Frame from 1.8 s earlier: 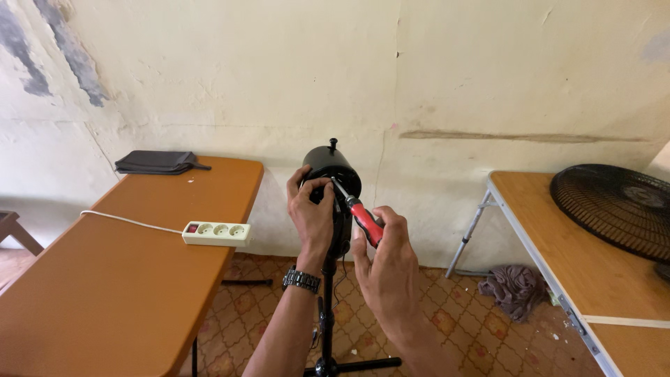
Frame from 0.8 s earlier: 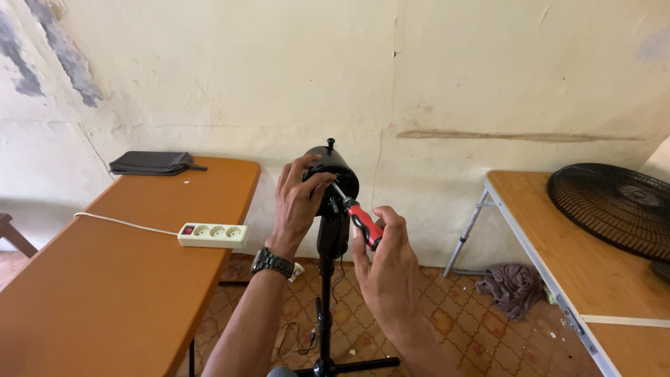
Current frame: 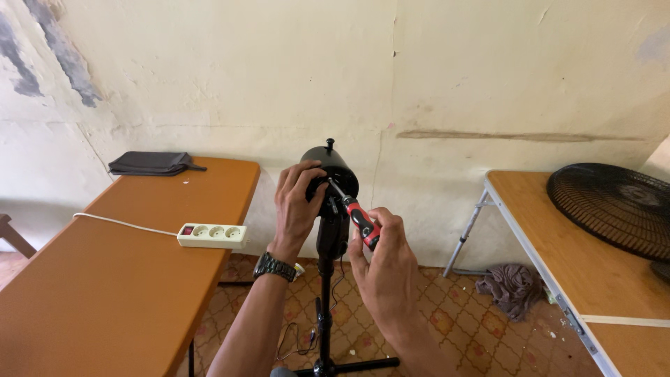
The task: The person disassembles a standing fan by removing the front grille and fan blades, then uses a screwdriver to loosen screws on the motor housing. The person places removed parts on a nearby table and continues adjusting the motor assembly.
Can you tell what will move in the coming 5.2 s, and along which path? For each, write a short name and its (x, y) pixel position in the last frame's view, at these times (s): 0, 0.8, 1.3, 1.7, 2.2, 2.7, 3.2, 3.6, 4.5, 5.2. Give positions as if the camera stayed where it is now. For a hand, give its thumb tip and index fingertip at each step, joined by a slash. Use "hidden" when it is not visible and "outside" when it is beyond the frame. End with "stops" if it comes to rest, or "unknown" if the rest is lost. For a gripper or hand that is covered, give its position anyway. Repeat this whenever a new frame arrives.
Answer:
left hand: (324, 185)/(322, 174) (318, 192)/(325, 179) (319, 190)/(327, 180) (318, 189)/(326, 179) (318, 189)/(326, 180) (323, 187)/(327, 182) (322, 187)/(326, 181) (327, 184)/(324, 183) (330, 179)/(326, 187) (331, 178)/(328, 188)
right hand: (352, 230)/(374, 211) (355, 229)/(375, 210) (352, 230)/(371, 213) (356, 231)/(375, 217) (355, 235)/(375, 218) (354, 238)/(371, 219) (352, 237)/(368, 216) (355, 235)/(372, 217) (345, 238)/(361, 220) (350, 239)/(358, 220)

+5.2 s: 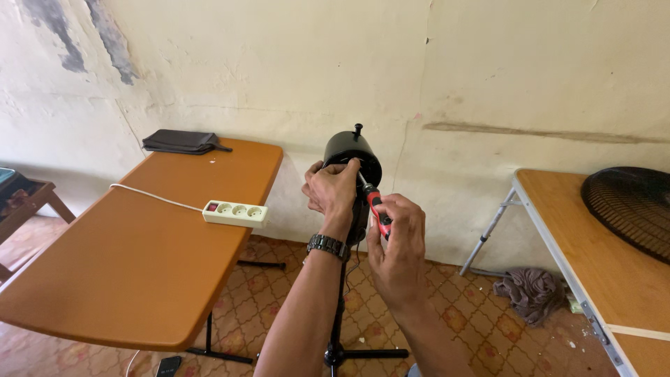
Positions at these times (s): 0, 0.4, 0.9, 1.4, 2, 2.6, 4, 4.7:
red and black screwdriver: (374, 199) (373, 201) (389, 214) (454, 240) (618, 298) outside outside (508, 271)
small silver screw: hidden hidden (345, 166) (425, 190) (595, 249) outside outside outside
left hand: (356, 162)/(352, 172) (350, 165)/(348, 173) (347, 167)/(344, 175) (427, 197)/(422, 193) (589, 256)/(587, 246) outside outside (491, 226)/(489, 223)
right hand: (372, 222)/(382, 202) (377, 220)/(384, 208) (394, 237)/(399, 224) (458, 268)/(472, 272) (613, 319)/(625, 310) outside outside (516, 288)/(508, 279)

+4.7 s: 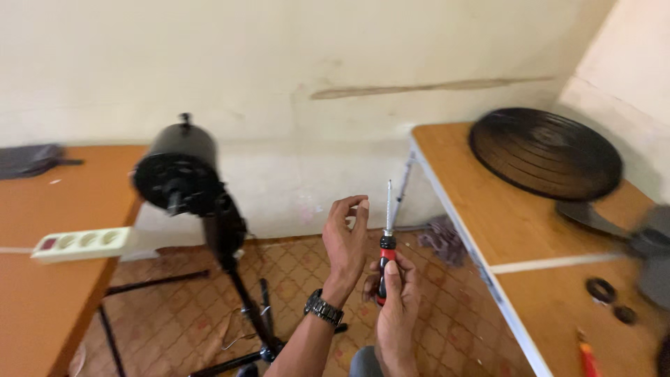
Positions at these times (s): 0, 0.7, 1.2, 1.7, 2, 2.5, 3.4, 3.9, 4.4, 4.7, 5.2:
red and black screwdriver: (387, 247) (229, 269) (189, 256) (188, 246) (188, 245) (187, 243) (165, 241) (189, 234) (185, 238) stops
left hand: (364, 205)/(364, 200) (173, 225)/(182, 223) (134, 171)/(159, 153) (163, 158)/(174, 146) (159, 178)/(167, 166) (163, 185)/(165, 172) (163, 199)/(179, 212) (192, 200)/(200, 205) (182, 205)/(202, 206) (189, 199)/(198, 208) (183, 206)/(200, 211)
right hand: (394, 265)/(389, 255) (229, 284)/(233, 279) (192, 262)/(195, 245) (193, 254)/(197, 240) (198, 251)/(192, 245) (194, 241)/(194, 237) (168, 253)/(177, 218) (151, 267)/(160, 234) (151, 266)/(167, 235) (143, 275)/(147, 256) (136, 274)/(146, 253)

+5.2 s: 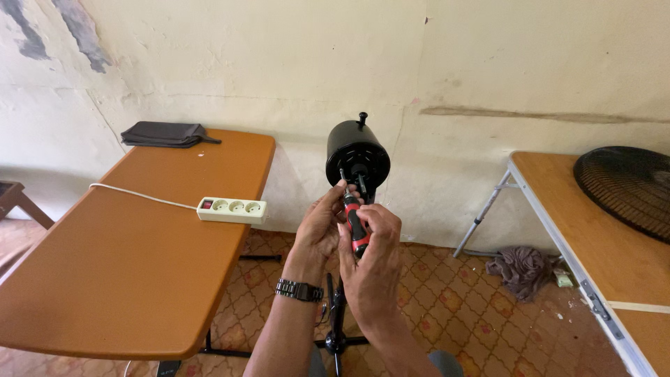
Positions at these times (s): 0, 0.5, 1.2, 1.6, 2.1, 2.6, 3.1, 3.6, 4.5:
right hand: (339, 228)/(361, 211) (340, 226)/(365, 213) (339, 230)/(362, 215) (346, 232)/(358, 216) (340, 229)/(359, 215) (338, 231)/(361, 215) (342, 229)/(358, 215) (339, 233)/(359, 217) (341, 235)/(349, 219)

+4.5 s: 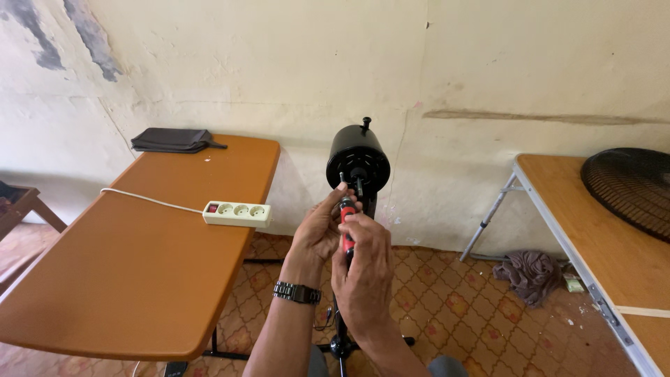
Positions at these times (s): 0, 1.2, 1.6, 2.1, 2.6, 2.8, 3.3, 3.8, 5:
red and black screwdriver: (348, 214) (349, 212) (349, 212) (348, 215) (367, 246) (383, 254) (464, 277) (596, 314) outside
small silver screw: (341, 174) (341, 174) (341, 174) (339, 177) (334, 193) (349, 195) (460, 214) hidden hidden
left hand: (341, 186)/(349, 194) (334, 179)/(337, 186) (333, 175)/(342, 182) (336, 175)/(344, 189) (330, 185)/(333, 194) (342, 188)/(342, 193) (445, 209)/(447, 209) (567, 235)/(564, 232) outside
right hand: (339, 240)/(347, 224) (342, 243)/(346, 231) (341, 243)/(344, 231) (341, 246)/(343, 234) (372, 274)/(383, 255) (386, 278)/(399, 250) (459, 287)/(471, 247) (588, 329)/(610, 288) outside

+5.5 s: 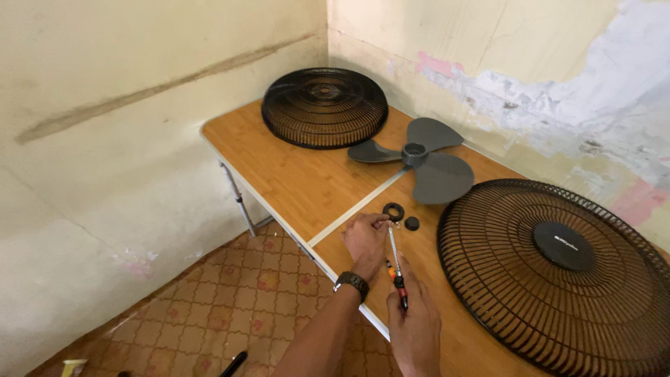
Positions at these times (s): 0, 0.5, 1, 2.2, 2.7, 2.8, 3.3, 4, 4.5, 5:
red and black screwdriver: (399, 278) (295, 302) (112, 369) outside outside outside outside outside outside outside
left hand: (389, 222)/(387, 218) (272, 228)/(274, 228) (90, 278)/(111, 273) outside outside outside outside outside outside outside
right hand: (393, 289)/(403, 253) (291, 315)/(297, 271) outside/(100, 332) outside outside outside outside outside outside outside

